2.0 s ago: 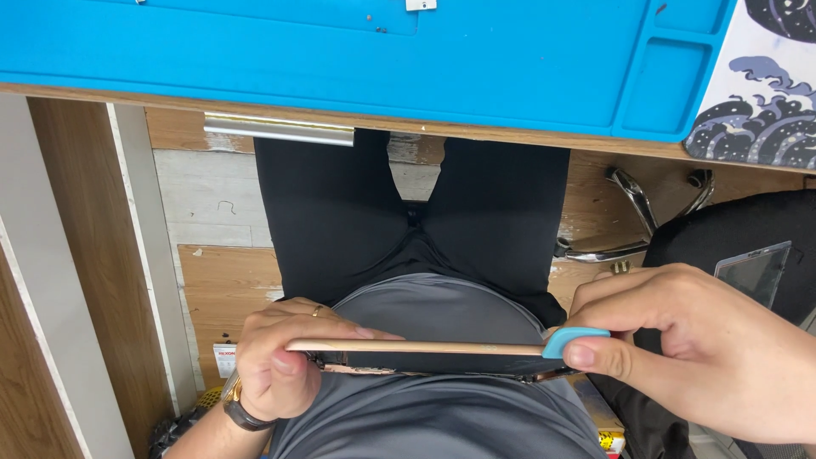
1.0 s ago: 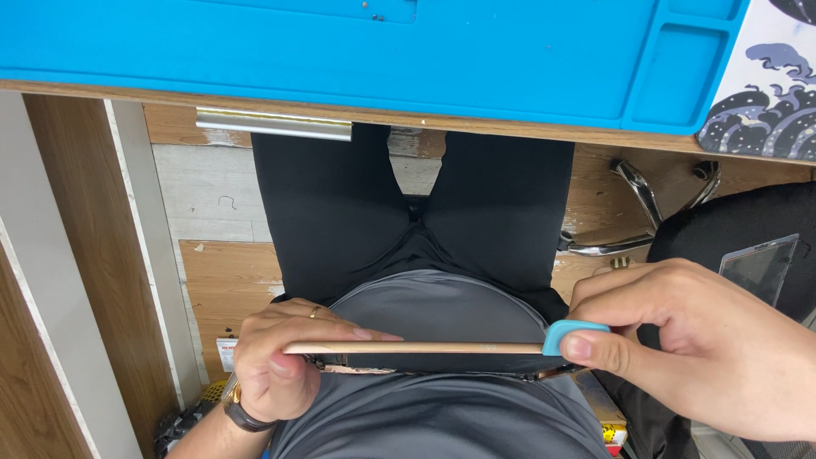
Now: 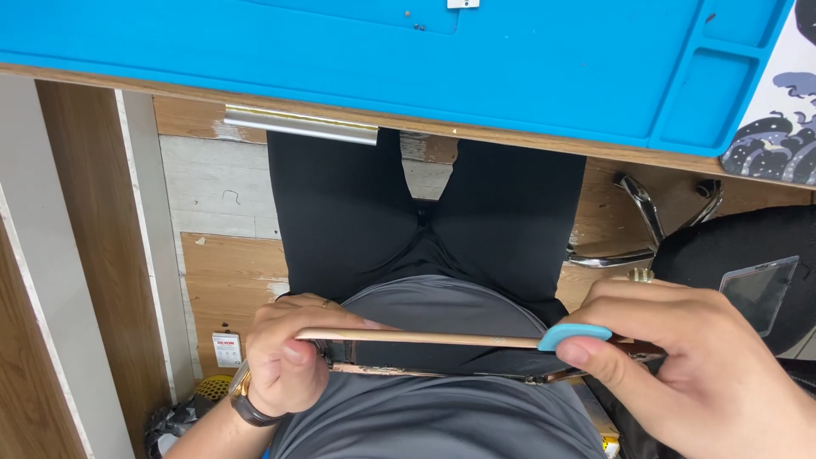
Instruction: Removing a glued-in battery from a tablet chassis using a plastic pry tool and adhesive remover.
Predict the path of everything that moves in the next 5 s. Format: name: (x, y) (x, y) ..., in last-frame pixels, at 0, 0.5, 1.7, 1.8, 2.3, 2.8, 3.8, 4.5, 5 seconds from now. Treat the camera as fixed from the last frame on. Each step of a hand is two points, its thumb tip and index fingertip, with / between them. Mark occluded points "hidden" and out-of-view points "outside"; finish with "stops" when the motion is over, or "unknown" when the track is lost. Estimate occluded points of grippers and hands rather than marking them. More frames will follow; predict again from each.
rose-gold tablet chassis: (459, 353) (463, 352) (459, 338) (459, 340) (475, 350) (458, 318) (427, 273) (418, 282) (415, 276)
light-blue pry tool with metal blade: (571, 335) (568, 331) (584, 304) (584, 306) (575, 306) (658, 276) hidden hidden hidden
black two-cell tablet battery: (453, 358) (457, 356) (465, 341) (465, 343) (471, 355) (458, 315) (436, 264) (437, 275) (428, 268)
left hand: (294, 348)/(367, 325) (300, 330)/(368, 317) (299, 306)/(358, 301) (299, 306)/(357, 302) (308, 327)/(375, 321) (288, 270)/(293, 308) (291, 223)/(312, 263) (307, 230)/(305, 273) (297, 226)/(315, 262)
right hand: (561, 341)/(572, 364) (558, 332)/(590, 367) (571, 310)/(579, 339) (570, 311)/(590, 343) (554, 323)/(596, 357) (652, 282)/(621, 254) (507, 234)/(501, 218) (524, 222)/(523, 236) (504, 240)/(510, 250)

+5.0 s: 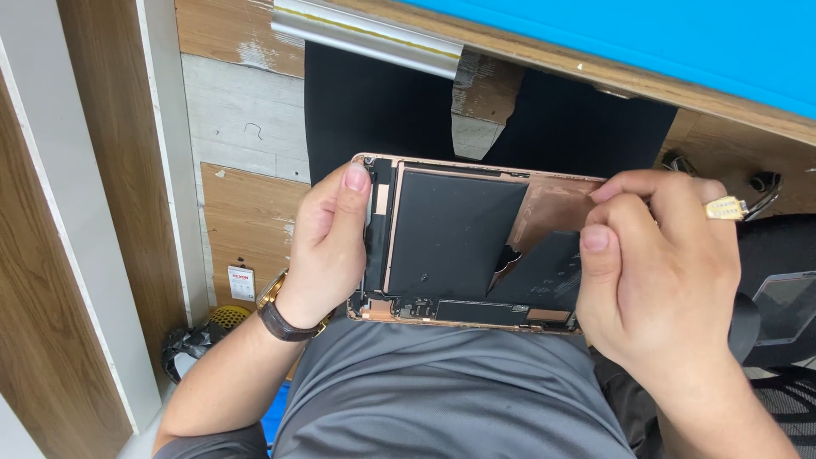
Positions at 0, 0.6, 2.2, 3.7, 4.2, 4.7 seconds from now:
rose-gold tablet chassis: (482, 246) (509, 268) hidden hidden hidden (566, 243)
black two-cell tablet battery: (500, 240) (512, 261) hidden hidden hidden (578, 243)
left hand: (356, 172)/(367, 216) (371, 188)/(379, 236) unknown
right hand: (601, 219)/(594, 230) (480, 238)/(479, 202) unknown

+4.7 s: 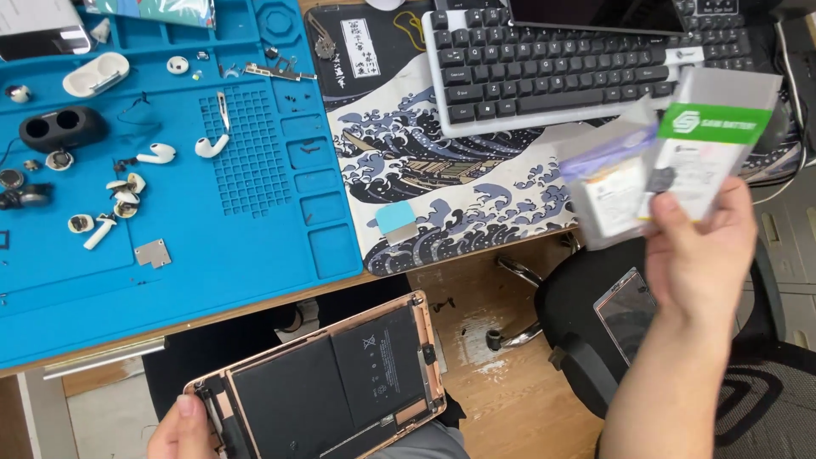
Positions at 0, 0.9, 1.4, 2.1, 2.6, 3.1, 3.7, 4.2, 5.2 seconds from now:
rose-gold tablet chassis: (325, 386) (327, 402) (309, 397) (261, 414) (252, 429) (266, 435) (273, 439) (271, 438) (251, 448)
light-blue pry tool with metal blade: (396, 221) (396, 221) (396, 221) (264, 380) (260, 372) (284, 380) (291, 382) (291, 379) (271, 392)
bunch of plastic battery packets: (663, 159) (542, 183) (516, 190) hidden hidden hidden hidden hidden hidden
black two-cell tablet battery: (334, 381) (337, 395) (318, 384) (268, 407) (256, 426) (268, 435) (275, 437) (273, 437) (253, 446)
left hand: (191, 389)/(227, 378) (191, 402)/(236, 385) (174, 397)/(209, 421) (173, 396)/(203, 419) (180, 418)/(200, 443) (183, 443)/(235, 434) (191, 444)/(243, 417) (186, 445)/(238, 428) (176, 454)/(236, 421)
right hand: (659, 197)/(697, 176) (605, 183)/(624, 171) (418, 242)/(424, 196) (270, 368)/(262, 372) (264, 377)/(252, 358) (279, 392)/(298, 407) (289, 399)/(304, 413) (289, 393)/(304, 407) (267, 406)/(297, 419)

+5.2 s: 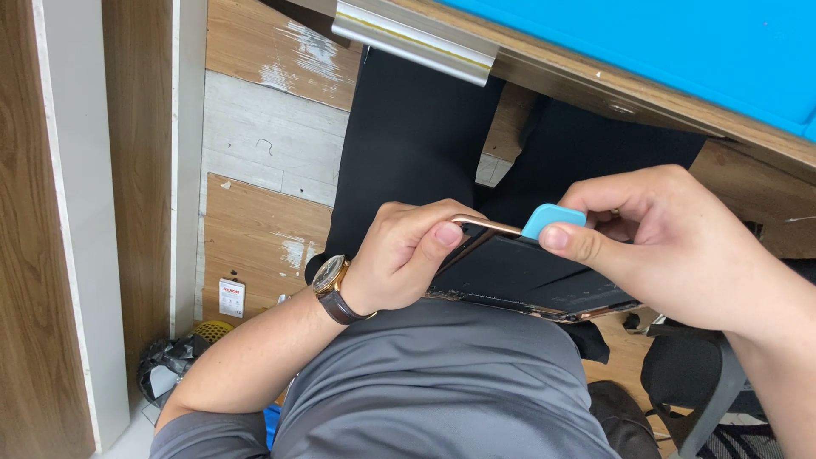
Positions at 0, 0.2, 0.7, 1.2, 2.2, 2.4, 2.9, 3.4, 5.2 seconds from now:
rose-gold tablet chassis: (525, 273) (526, 273) (519, 255) (532, 267) (516, 241) (506, 224) (508, 247) (500, 256) (510, 237)
light-blue pry tool with metal blade: (551, 221) (548, 218) (538, 198) (580, 230) (581, 173) (569, 153) (560, 158) (548, 166) (651, 234)
black two-cell tablet battery: (529, 273) (530, 273) (529, 255) (541, 270) (523, 239) (515, 219) (515, 240) (508, 249) (513, 232)
left hand: (452, 228)/(490, 225) (449, 226)/(488, 224) (439, 202)/(457, 220) (435, 219)/(468, 216) (422, 176)/(417, 209) (407, 148)/(414, 187) (414, 146)/(436, 185) (414, 152)/(439, 185) (409, 148)/(425, 180)
right hand: (536, 232)/(557, 267) (531, 232)/(570, 268) (541, 212)/(562, 201) (564, 246)/(559, 261) (582, 174)/(606, 213) (574, 155)/(567, 153) (565, 164)/(562, 152) (548, 170)/(547, 158) (649, 234)/(649, 213)

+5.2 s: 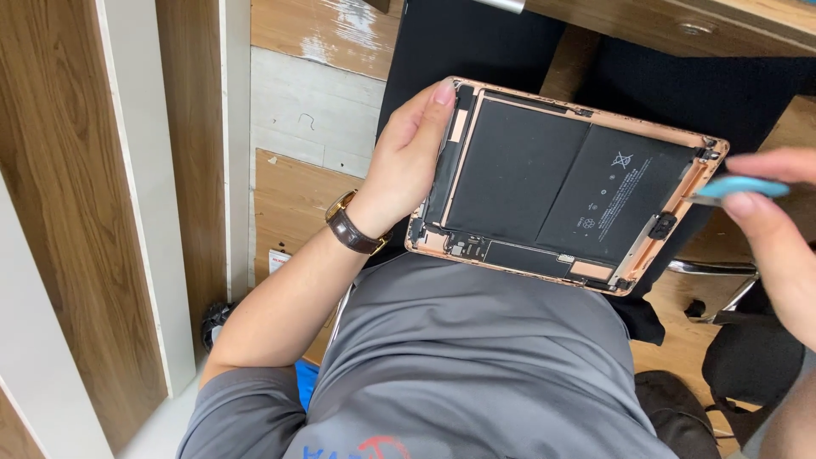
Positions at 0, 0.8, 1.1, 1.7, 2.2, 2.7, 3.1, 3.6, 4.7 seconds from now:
rose-gold tablet chassis: (558, 189) (575, 200) (583, 209) (564, 187) (563, 200) (563, 201) (576, 181) (560, 174) (577, 164)
light-blue pry tool with metal blade: (736, 189) (600, 95) (603, 101) (598, 114) (580, 129) (578, 121) (594, 96) (688, 141) (754, 169)
black two-cell tablet battery: (562, 182) (581, 193) (585, 200) (577, 190) (572, 203) (575, 201) (583, 197) (573, 172) (581, 157)
left hand: (446, 88)/(464, 127) (457, 80)/(485, 114) (460, 82)/(490, 114) (449, 107)/(439, 147) (494, 192)/(527, 126) (558, 202)/(540, 139) (548, 200)/(535, 180) (554, 120)/(545, 97) (551, 113)/(552, 71)
right hand: (733, 189)/(735, 165) (606, 98)/(608, 78) (602, 99)/(594, 94) (605, 106)/(576, 85) (582, 127)/(556, 112) (581, 112)/(555, 114) (601, 89)/(586, 84) (691, 137)/(693, 136) (778, 169)/(772, 150)

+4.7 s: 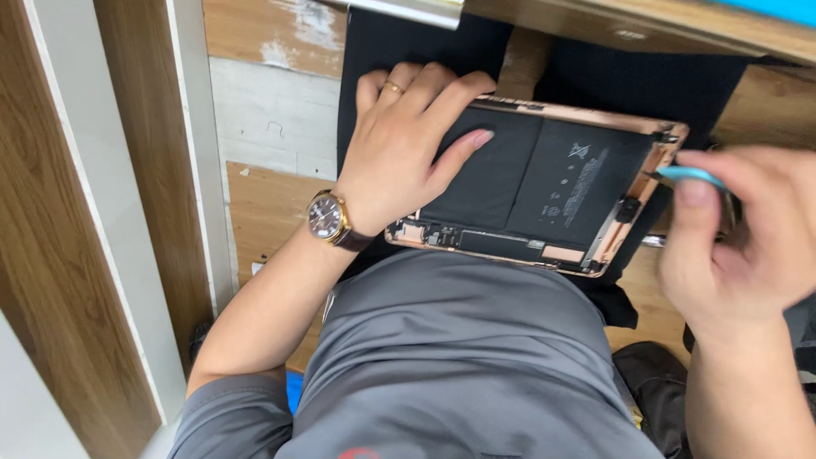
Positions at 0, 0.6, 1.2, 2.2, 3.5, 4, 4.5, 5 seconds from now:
rose-gold tablet chassis: (523, 181) (523, 179) (524, 184) (525, 178) (504, 177) (503, 183) (512, 196) (502, 204)
black two-cell tablet battery: (525, 175) (533, 172) (535, 181) (535, 177) (511, 175) (512, 179) (527, 195) (535, 205)
left hand: (492, 134)/(489, 92) (537, 165)/(547, 110) (577, 177)/(561, 111) (577, 169)/(560, 110) (557, 145)/(529, 115) (556, 151)/(525, 115) (570, 173)/(523, 138) (502, 182)/(518, 189)
right hand: (707, 177)/(702, 157) outside (576, 258)/(565, 253) (559, 241)/(562, 248) (526, 243)/(522, 244) (532, 233)/(532, 256) (540, 266)/(527, 251) (530, 260)/(516, 242)

